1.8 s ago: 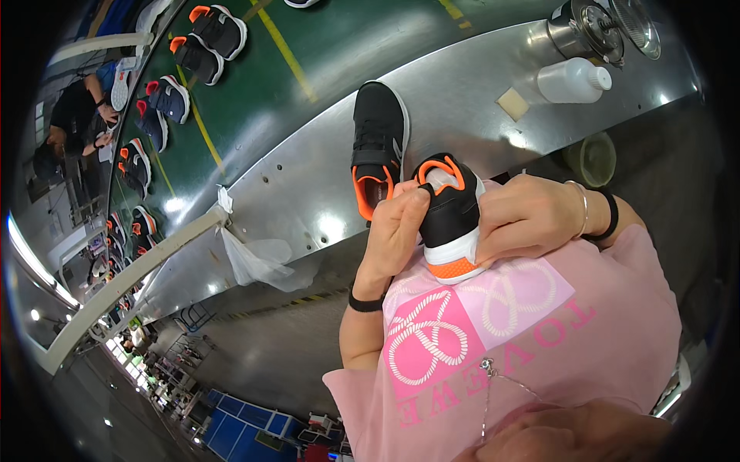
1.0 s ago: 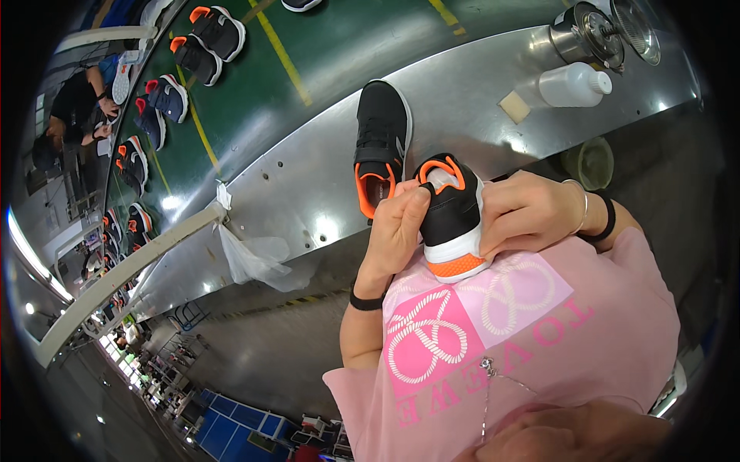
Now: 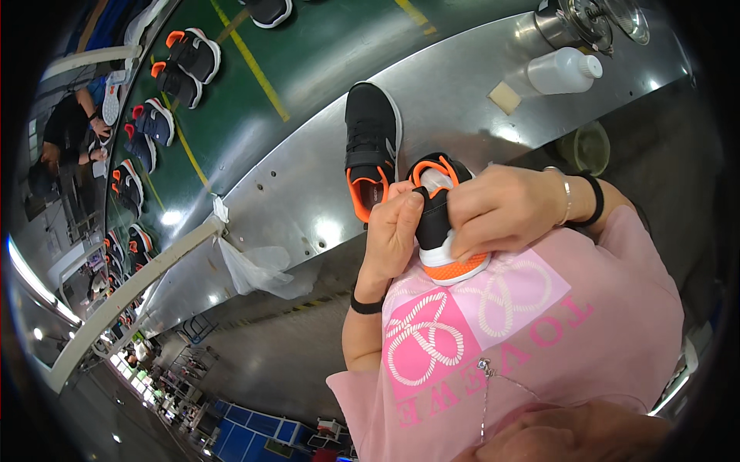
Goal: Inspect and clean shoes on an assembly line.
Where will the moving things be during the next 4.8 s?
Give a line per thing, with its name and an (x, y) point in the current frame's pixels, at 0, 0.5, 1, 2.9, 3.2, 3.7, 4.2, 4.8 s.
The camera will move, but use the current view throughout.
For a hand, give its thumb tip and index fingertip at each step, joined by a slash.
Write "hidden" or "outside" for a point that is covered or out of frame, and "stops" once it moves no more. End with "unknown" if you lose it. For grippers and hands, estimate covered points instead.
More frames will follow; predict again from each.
black and orange sneaker: (439, 217) (440, 217) (440, 217) (379, 139) (377, 142) (291, 124) (229, 123) (226, 130)
black and orange sneaker: (371, 147) (371, 147) (371, 147) (300, 168) (300, 161) (240, 142) (192, 137) (194, 173)
black and orange sneaker: (194, 53) (194, 53) (194, 53) (194, 53) (194, 53) (194, 53) (194, 53) (139, 61)
black and orange sneaker: (177, 83) (177, 83) (177, 83) (177, 83) (177, 83) (177, 83) (177, 83) (153, 97)
small white cloth: (450, 244) (468, 208) (467, 232) (479, 91) stops
left hand: (414, 196)/(423, 218) (397, 194)/(409, 220) (400, 193)/(412, 219) (345, 203)/(333, 201) (361, 180)/(333, 197) (273, 162)/(267, 172) (206, 147)/(205, 157) (181, 69)/(153, 74)
right hand: (466, 248)/(464, 243) (484, 218)/(477, 212) (483, 242)/(478, 237) (428, 178)/(410, 163) (420, 168)/(409, 158) (422, 140)/(418, 140) (433, 145)/(423, 142) (432, 143)/(424, 136)

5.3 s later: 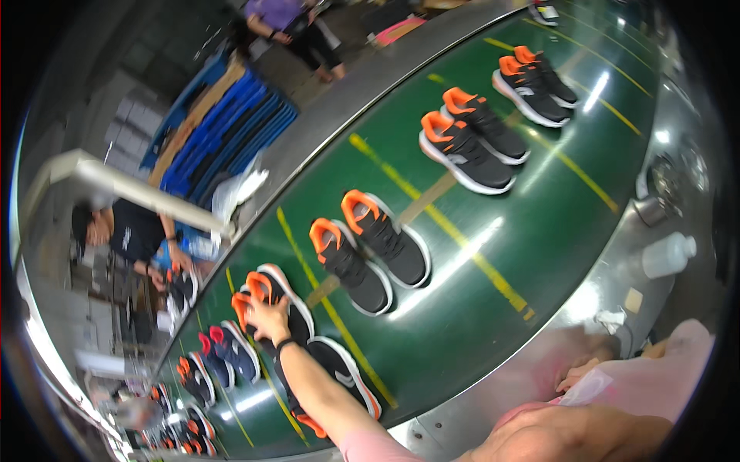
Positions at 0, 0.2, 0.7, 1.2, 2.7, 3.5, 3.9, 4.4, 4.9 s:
black and orange sneaker: (283, 303) (270, 305) (498, 400) (506, 427) (522, 399) (532, 408) (542, 412) (541, 449) (582, 353)
black and orange sneaker: (251, 315) (228, 313) (476, 363) (552, 395) (572, 369) (578, 365) (587, 358) (586, 373) (559, 405)
small white cloth: (609, 320) (609, 320) (609, 320) (609, 320) (609, 320) (609, 320) (609, 320) (609, 320) (618, 301)
left hand: (289, 300)/(254, 296) (276, 312)/(242, 309) (479, 431)/(482, 409) (518, 441)/(505, 428) (523, 419)/(521, 405) (526, 436)/(530, 416) (529, 444)/(529, 421) outside/(552, 432) (578, 383)/(557, 368)
right hand: (317, 279)/(284, 285) (478, 344)/(441, 348) (561, 378)/(554, 375) (569, 382)/(562, 370) (578, 357)/(563, 353) (593, 344)/(581, 353) (601, 337)/(590, 346) (604, 360)/(581, 340) (617, 304)/(617, 295)

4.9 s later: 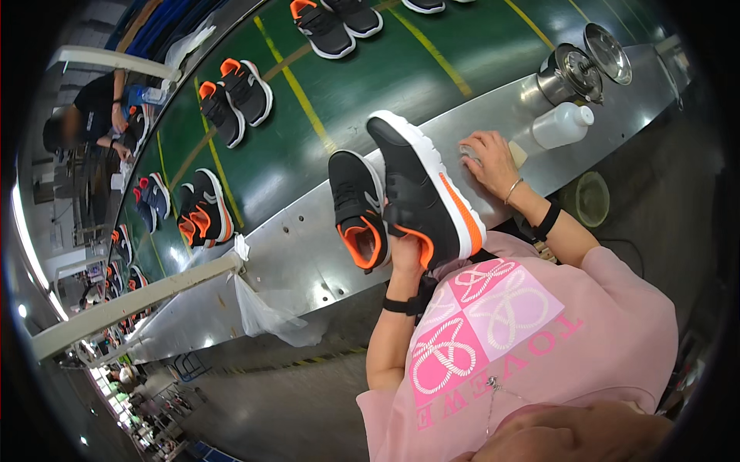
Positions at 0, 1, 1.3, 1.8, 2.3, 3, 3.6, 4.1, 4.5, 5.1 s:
black and orange sneaker: (423, 191) (428, 202) (433, 200) (431, 198) (439, 191) (386, 182) (314, 245) (320, 254) stops
black and orange sneaker: (357, 208) (357, 208) (357, 208) (357, 208) (357, 208) (357, 208) (366, 213) (351, 223) (347, 237) (356, 234)
small white cloth: (468, 151) (441, 156) (447, 161) (438, 147) (432, 142) (478, 165) stops
left hand: (415, 219)/(397, 197) (422, 225)/(412, 205) (424, 221)/(411, 199) (426, 220)/(413, 198) (428, 212)/(418, 192) (377, 223)/(359, 196) (346, 262)/(324, 244) outside (585, 403)/(630, 330) unknown
right hand: (468, 155)/(467, 145) (439, 155)/(438, 150) (451, 164)/(448, 160) (447, 153)/(444, 149) (439, 135)/(436, 133) (443, 181)/(432, 156) (398, 203)/(376, 180) (410, 213)/(383, 208) (414, 214)/(389, 214) (411, 215)/(389, 215)

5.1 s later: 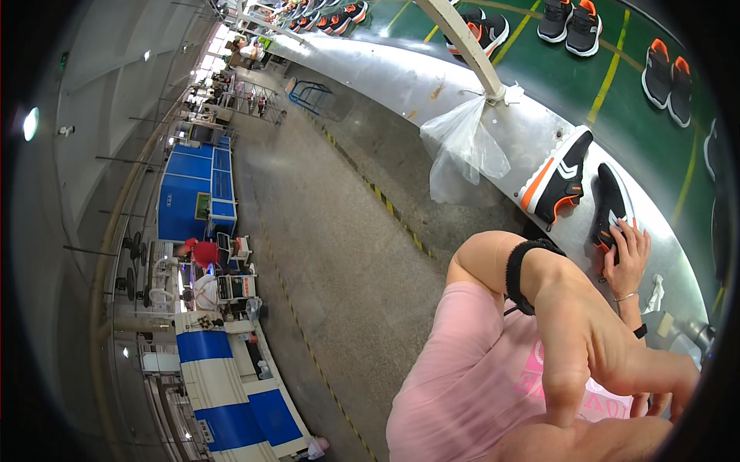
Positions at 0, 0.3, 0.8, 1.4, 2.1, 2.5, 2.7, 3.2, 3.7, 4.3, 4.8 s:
black and orange sneaker: (558, 176) (558, 176) (558, 176) (558, 176) (561, 175) (561, 176) (571, 187) (592, 270) (589, 276) (585, 282) (582, 283)
black and orange sneaker: (612, 206) (616, 214) (617, 214) (616, 207) (621, 212) (632, 209) stops
small white cloth: (654, 293) (654, 293) (654, 293) (654, 293) (654, 293) (645, 282) (646, 285) (649, 284) (623, 245) (610, 248) (611, 246)
right hand: (618, 249)/(617, 229) (622, 252)/(620, 232) (622, 255)/(621, 234) (622, 254)/(620, 232) (637, 238)/(640, 215) (651, 278)/(658, 264) (647, 285)/(656, 270) (655, 276)/(657, 270) (622, 258)/(626, 249) (614, 258)/(614, 253) (613, 261)/(613, 254)

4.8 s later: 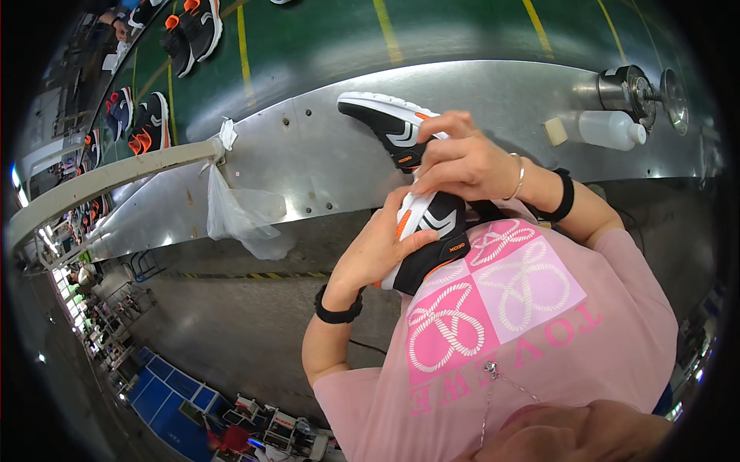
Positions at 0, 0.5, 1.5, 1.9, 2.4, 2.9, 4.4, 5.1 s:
black and orange sneaker: (429, 231) (430, 231) (431, 232) (435, 231) (442, 217) (438, 226) (432, 223) (434, 216)
small white cloth: (416, 180) (439, 153) (414, 180) (418, 176) (495, 146) (433, 175) (418, 177) (456, 142)
right hand: (435, 185)/(426, 185) (446, 168)/(438, 169) (436, 189)/(429, 192) (440, 188)/(432, 190) (496, 137)/(489, 135) (448, 184)/(444, 174) (444, 182)/(436, 177) (474, 141)/(466, 135)

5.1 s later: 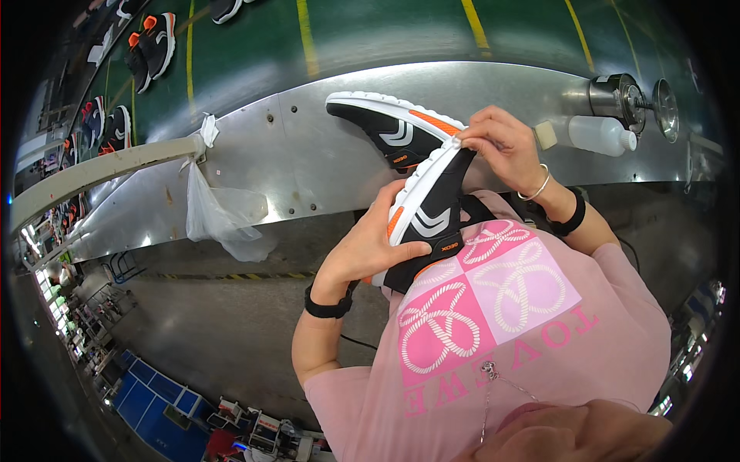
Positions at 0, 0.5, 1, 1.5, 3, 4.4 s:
black and orange sneaker: (425, 217) (346, 188) (324, 162) (318, 163) (375, 166) (365, 166)
black and orange sneaker: (392, 131) (392, 131) (404, 124) (385, 120) (436, 116) (448, 98)
small white cloth: (456, 142) (491, 151) (511, 124) stops
left hand: (430, 251)/(408, 181) (344, 220)/(316, 185) (338, 181)/(290, 168) (337, 197)/(296, 166) (365, 208)/(376, 189) (340, 199)/(360, 185)
right hand: (470, 142)/(463, 135) (497, 111)/(496, 106) (463, 133)/(464, 102) (440, 151)/(412, 112) (459, 138)/(438, 134) (464, 148)/(445, 113)

